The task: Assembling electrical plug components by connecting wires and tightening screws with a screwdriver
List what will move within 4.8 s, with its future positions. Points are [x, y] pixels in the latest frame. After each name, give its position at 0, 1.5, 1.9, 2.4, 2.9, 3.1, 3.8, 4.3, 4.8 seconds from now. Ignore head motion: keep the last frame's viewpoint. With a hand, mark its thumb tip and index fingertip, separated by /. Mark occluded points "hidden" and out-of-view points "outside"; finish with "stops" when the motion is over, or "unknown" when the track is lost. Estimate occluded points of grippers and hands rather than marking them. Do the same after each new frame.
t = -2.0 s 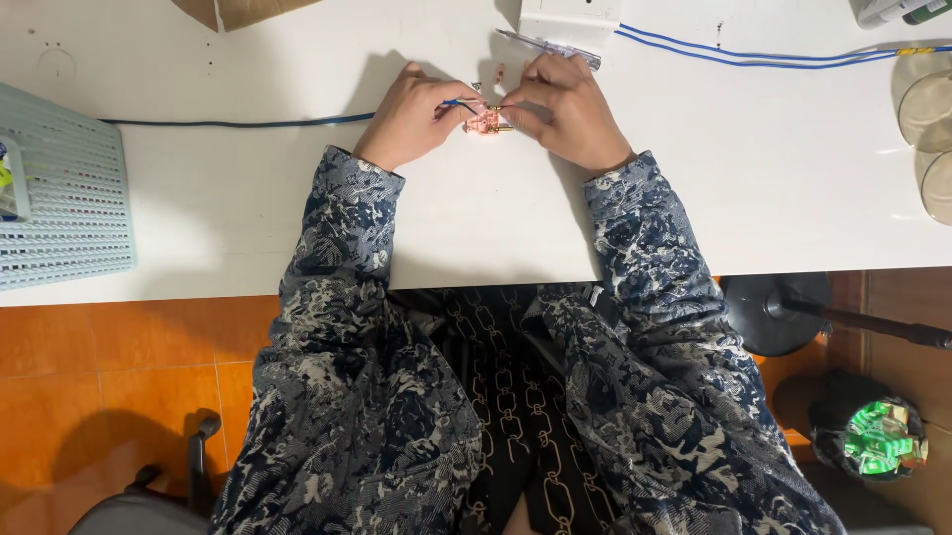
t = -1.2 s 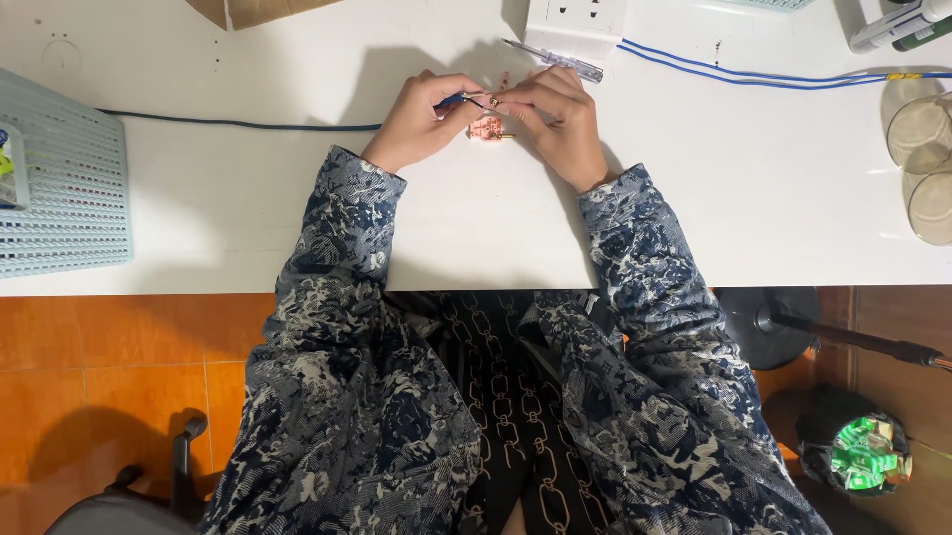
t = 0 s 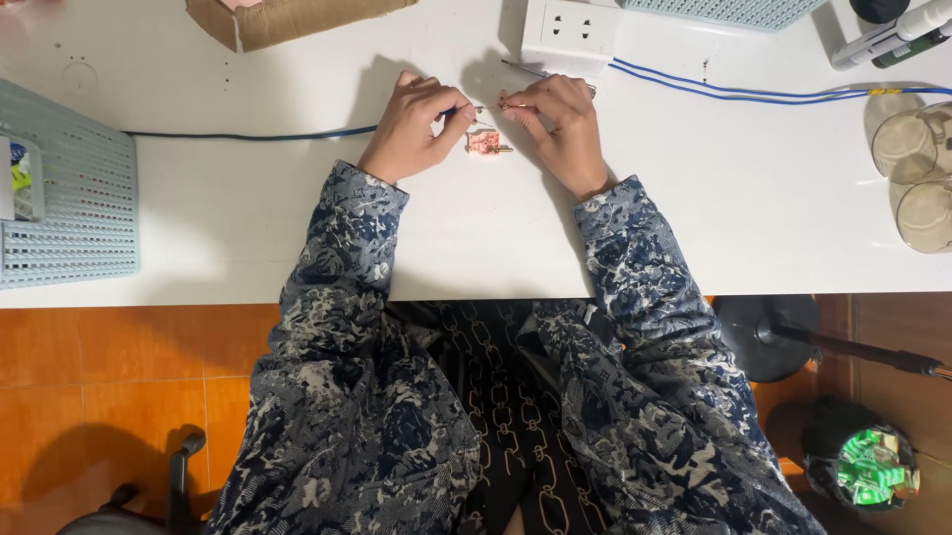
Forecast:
brass plug pin: [510, 106] [498, 127] [502, 132] [502, 133] hidden hidden hidden hidden hidden
left hand: [470, 109]/[459, 121] [485, 148]/[480, 126] [475, 149]/[483, 132] [476, 149]/[490, 134] [482, 151]/[481, 145] [481, 154]/[482, 144] stops
right hand: [506, 113]/[507, 103] [489, 134]/[490, 125] [493, 136]/[493, 130] [520, 136]/[499, 128] [507, 143]/[501, 136] [508, 144]/[499, 138] [488, 141]/[500, 131] stops

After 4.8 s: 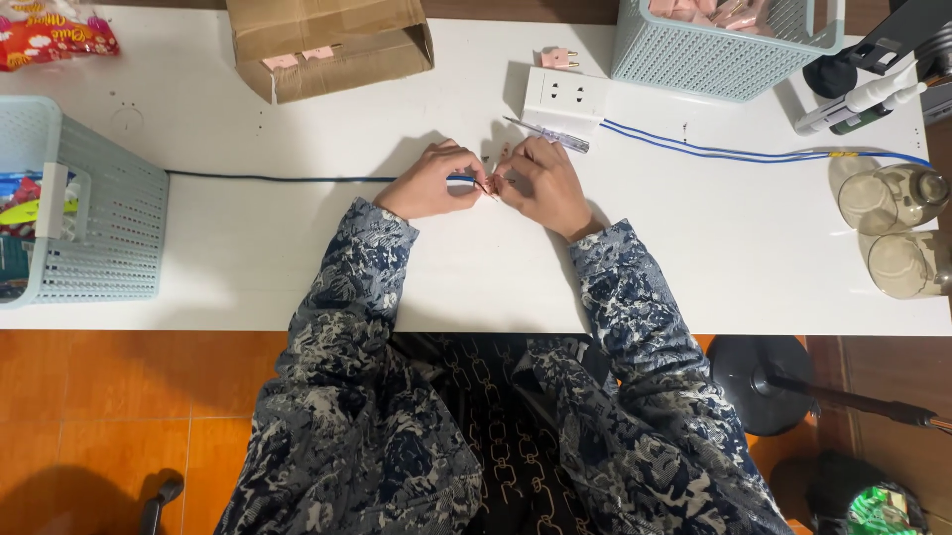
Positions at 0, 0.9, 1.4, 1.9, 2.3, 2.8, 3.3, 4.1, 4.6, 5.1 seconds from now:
left hand: [480, 194]/[483, 181] [479, 192]/[482, 181] [478, 193]/[480, 182] [477, 192]/[480, 183] [479, 195]/[482, 182] [483, 194]/[486, 186] [486, 192]/[488, 184] [491, 170]/[486, 175] [492, 165]/[490, 177] [494, 188]/[485, 181]

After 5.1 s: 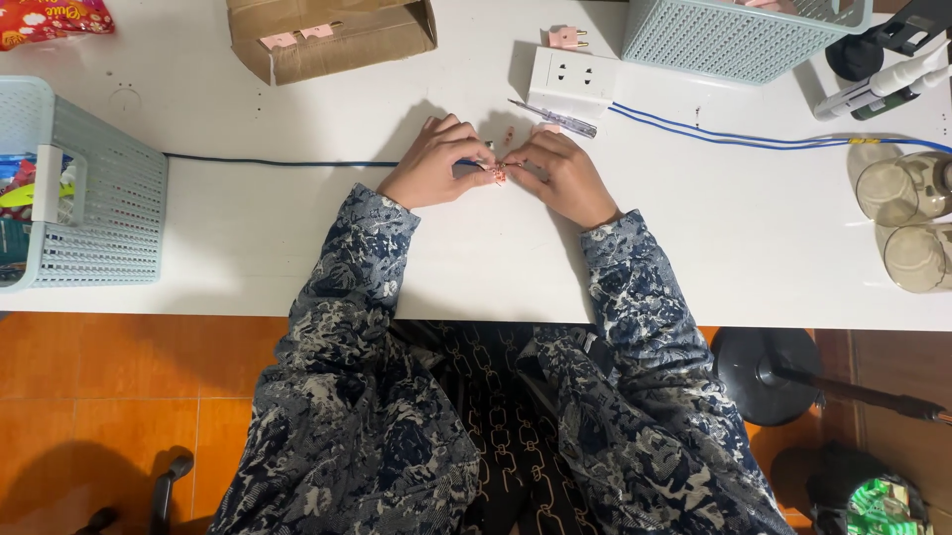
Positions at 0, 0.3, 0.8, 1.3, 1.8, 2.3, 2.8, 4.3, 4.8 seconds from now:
left hand: [498, 177]/[488, 169] [487, 181]/[485, 175] [492, 183]/[491, 173] [491, 174]/[486, 174] [490, 175]/[485, 175] [493, 184]/[490, 173] [493, 182]/[491, 174] [478, 179]/[480, 178] [478, 180]/[480, 178]

